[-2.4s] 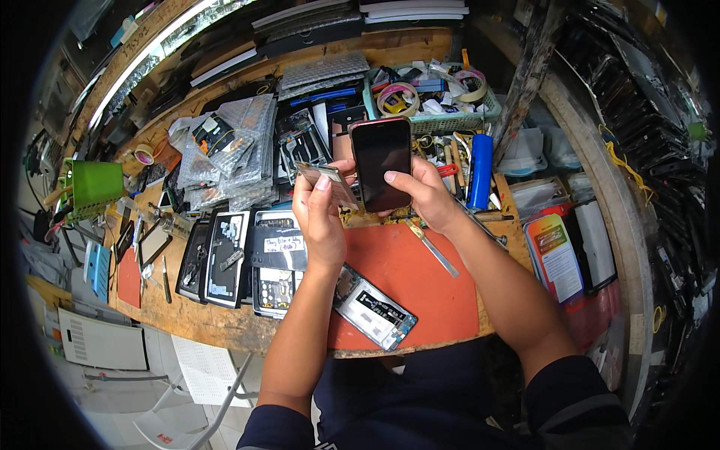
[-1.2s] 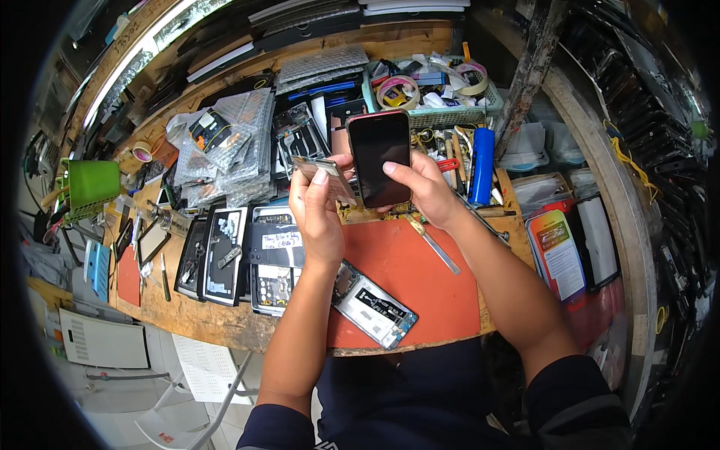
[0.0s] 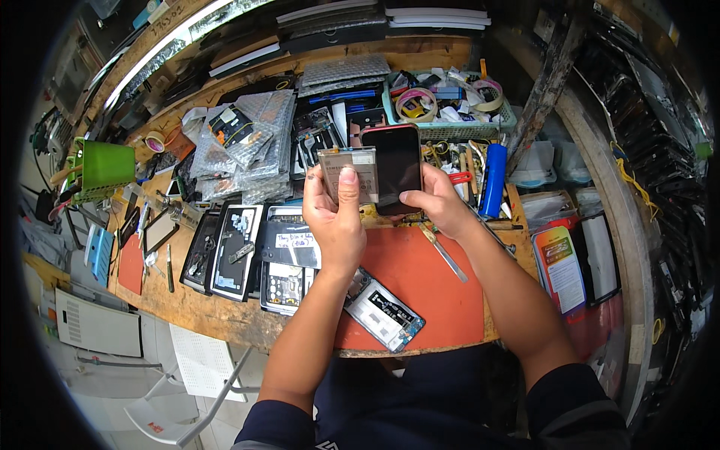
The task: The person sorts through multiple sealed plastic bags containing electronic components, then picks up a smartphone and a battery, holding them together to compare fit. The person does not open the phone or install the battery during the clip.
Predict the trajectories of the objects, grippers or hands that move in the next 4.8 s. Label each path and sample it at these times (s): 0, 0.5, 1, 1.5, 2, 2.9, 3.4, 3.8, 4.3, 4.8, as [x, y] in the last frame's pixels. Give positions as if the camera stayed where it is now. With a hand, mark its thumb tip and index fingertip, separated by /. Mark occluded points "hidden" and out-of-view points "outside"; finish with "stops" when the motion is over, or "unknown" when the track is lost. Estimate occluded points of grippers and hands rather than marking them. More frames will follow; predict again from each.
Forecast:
left hand: [348, 169]/[345, 162] [351, 170]/[345, 169] [336, 171]/[340, 162] [324, 168]/[344, 158] [324, 169]/[344, 161] unknown
right hand: [402, 197]/[392, 175] [399, 198]/[392, 177] [398, 197]/[392, 177] [398, 201]/[392, 180] [402, 171]/[387, 175] [401, 180]/[388, 178] [403, 184]/[389, 177] [399, 193]/[391, 180] [401, 190]/[390, 180] [400, 178]/[388, 178]

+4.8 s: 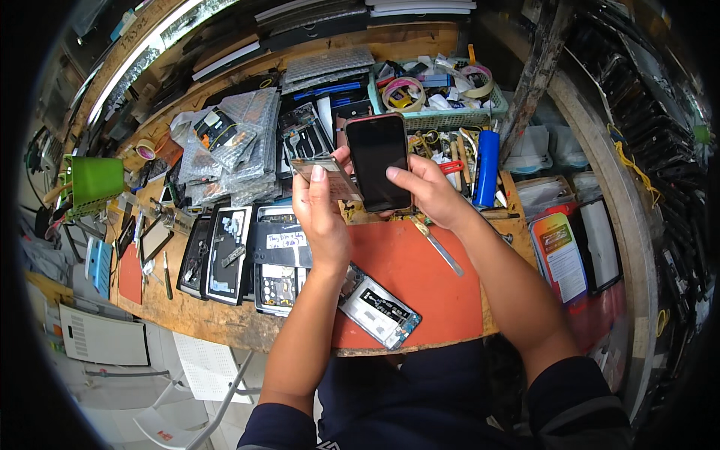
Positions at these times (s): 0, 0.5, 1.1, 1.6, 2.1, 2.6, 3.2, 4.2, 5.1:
right hand: [389, 171]/[377, 171] [390, 188]/[378, 169] [390, 185]/[379, 170] [392, 174]/[376, 170] [391, 183]/[380, 174] [393, 168]/[376, 170] [403, 153]/[375, 168] [392, 175]/[375, 172] [394, 194]/[376, 173]

